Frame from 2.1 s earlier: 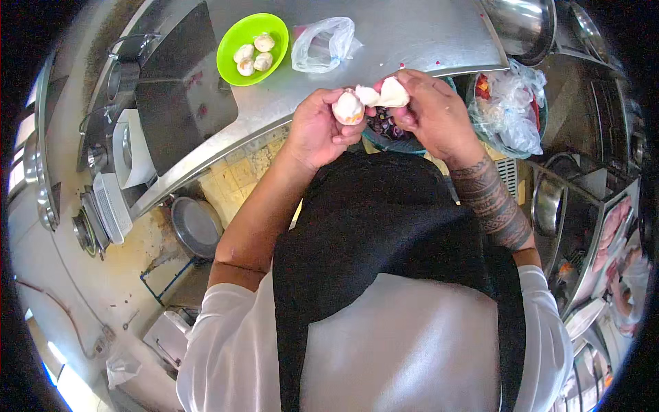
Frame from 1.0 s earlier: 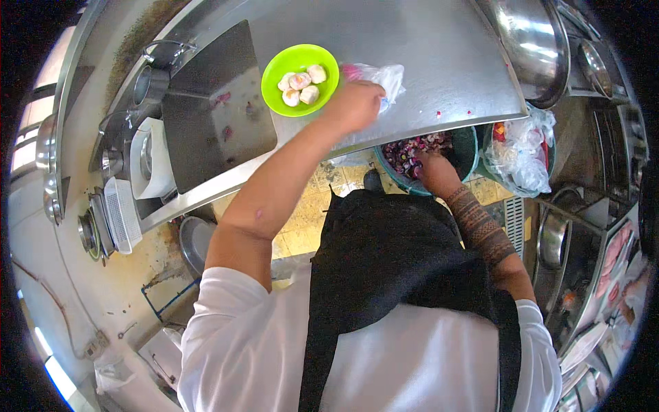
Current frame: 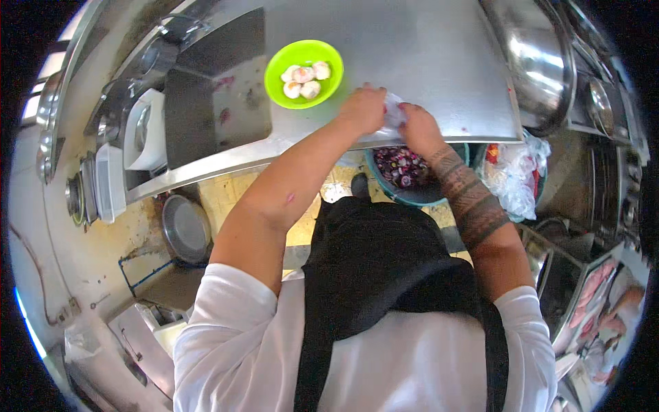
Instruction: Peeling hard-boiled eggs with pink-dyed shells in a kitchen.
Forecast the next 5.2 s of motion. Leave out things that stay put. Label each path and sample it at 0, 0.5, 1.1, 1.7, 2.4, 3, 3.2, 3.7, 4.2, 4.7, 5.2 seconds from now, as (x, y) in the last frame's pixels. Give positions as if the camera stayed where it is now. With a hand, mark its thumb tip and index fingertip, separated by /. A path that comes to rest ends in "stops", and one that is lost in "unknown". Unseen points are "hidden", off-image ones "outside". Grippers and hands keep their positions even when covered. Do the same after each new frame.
pink-dyed egg: (367, 104) (374, 119) (346, 166) (332, 183) (342, 184) (332, 206) (326, 211) (315, 200) (303, 204) (314, 169) (303, 198)
clear plastic bag: (389, 115) (376, 126) (401, 163) stops
left hand: (380, 110)/(380, 99) (378, 111)/(382, 115) (351, 154)/(348, 143) (343, 181)/(339, 164) (353, 183)/(348, 173) (339, 198)/(337, 193) (331, 203)/(330, 199) (328, 196)/(327, 193) (315, 205)/(312, 198) (331, 166)/(330, 165) (323, 197)/(320, 196)
right hand: (403, 122)/(399, 107) (404, 133)/(407, 126) (448, 158)/(455, 138) (425, 160)/(420, 145) (449, 163)/(446, 145) (426, 172)/(438, 164) (428, 127)/(442, 111) (398, 169)/(401, 153) (342, 164)/(335, 133) (432, 187)/(421, 172) (307, 98)/(302, 96)

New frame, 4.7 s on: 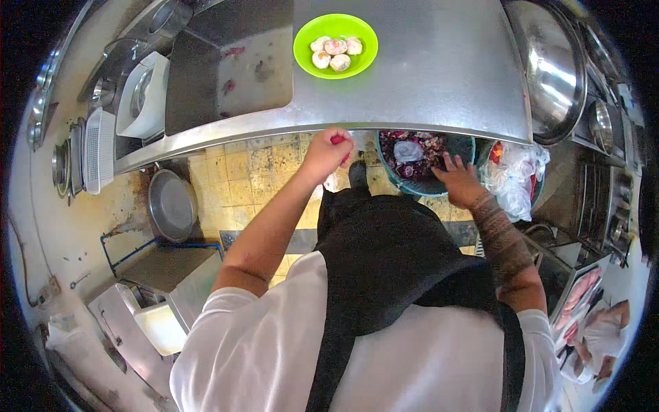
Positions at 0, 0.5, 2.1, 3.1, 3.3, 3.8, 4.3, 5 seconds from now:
pink-dyed egg: (339, 142) (324, 173) (383, 146) (441, 135) (446, 145) (450, 146) (455, 146) (449, 143)
left hand: (353, 144)/(351, 142) (339, 175)/(335, 174) (379, 145)/(385, 132) (448, 154)/(451, 122) (449, 159)/(448, 130) (457, 163)/(454, 132) (456, 161)/(455, 135) (453, 159)/(452, 127)
right hand: (447, 178)/(437, 162) (340, 69)/(335, 66) (410, 170)/(411, 133) (460, 129)/(445, 127) (456, 154)/(457, 138) (462, 154)/(465, 143) (471, 149)/(468, 142) (464, 150)/(461, 143)

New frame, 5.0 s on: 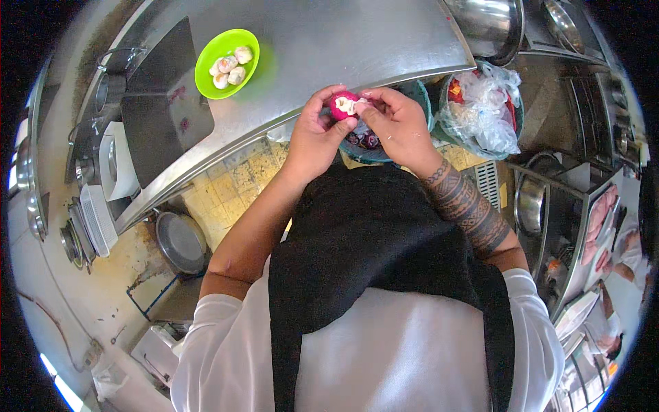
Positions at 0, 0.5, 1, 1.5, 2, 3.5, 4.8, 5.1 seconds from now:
pink-dyed egg: (344, 105) (344, 111) (350, 109) (363, 105) (367, 107) (337, 99) (357, 106) (361, 107)
left hand: (355, 119)/(343, 87) (347, 120)/(349, 94) (354, 118)/(356, 96) (369, 118)/(361, 92) (372, 118)/(367, 92) (340, 104)/(347, 87) (364, 111)/(354, 85) (375, 121)/(359, 89)
right hand: (361, 105)/(360, 98) (362, 105)/(359, 103) (372, 104)/(374, 101) (379, 106)/(374, 97) (395, 98)/(389, 87) (353, 117)/(349, 102) (394, 104)/(389, 95) (379, 105)/(377, 102)

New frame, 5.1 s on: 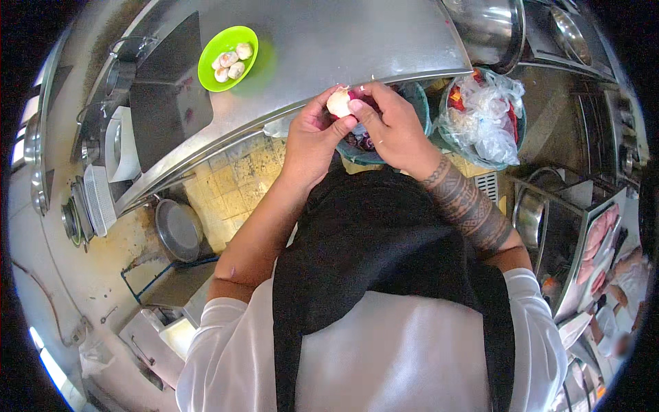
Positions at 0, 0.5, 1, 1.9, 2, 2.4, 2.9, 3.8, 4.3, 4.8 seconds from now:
pink-dyed egg: (343, 103) (336, 95) (337, 94) (360, 96) (361, 96) (350, 106) (341, 105) (352, 95) (356, 95) (342, 115)
cup-shaped eggshell piece: hidden hidden hidden hidden hidden hidden hidden (363, 85) (383, 86) hidden
left hand: (355, 117)/(344, 86) (334, 105)/(332, 77) (338, 103)/(340, 80) (369, 112)/(357, 75) (369, 112)/(356, 74) (363, 115)/(356, 89) (354, 112)/(342, 90) (358, 108)/(348, 81) (355, 105)/(352, 81) (358, 125)/(346, 98)
right hand: (360, 101)/(359, 98) (359, 86)/(358, 88) (373, 90)/(375, 82) (381, 97)/(378, 96) (383, 97)/(379, 96) (380, 94)/(375, 97) (394, 98)/(386, 80) (372, 90)/(370, 82) (400, 80)/(383, 82) (388, 117)/(383, 97)

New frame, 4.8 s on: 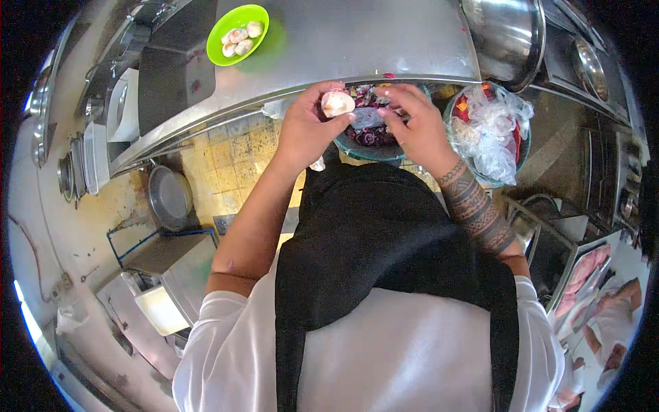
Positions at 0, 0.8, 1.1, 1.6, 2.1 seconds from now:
pink-dyed egg: (337, 104) (332, 114) (300, 111) (233, 62) (255, 23)
left hand: (351, 116)/(344, 87) (344, 125)/(337, 97) (313, 123)/(307, 87) (239, 69)/(240, 54) (252, 23)/(257, 12)
right hand: (383, 113)/(381, 92) (341, 104)/(339, 96) (348, 86)/(352, 80) (362, 138)/(364, 118) (330, 121)/(336, 106)

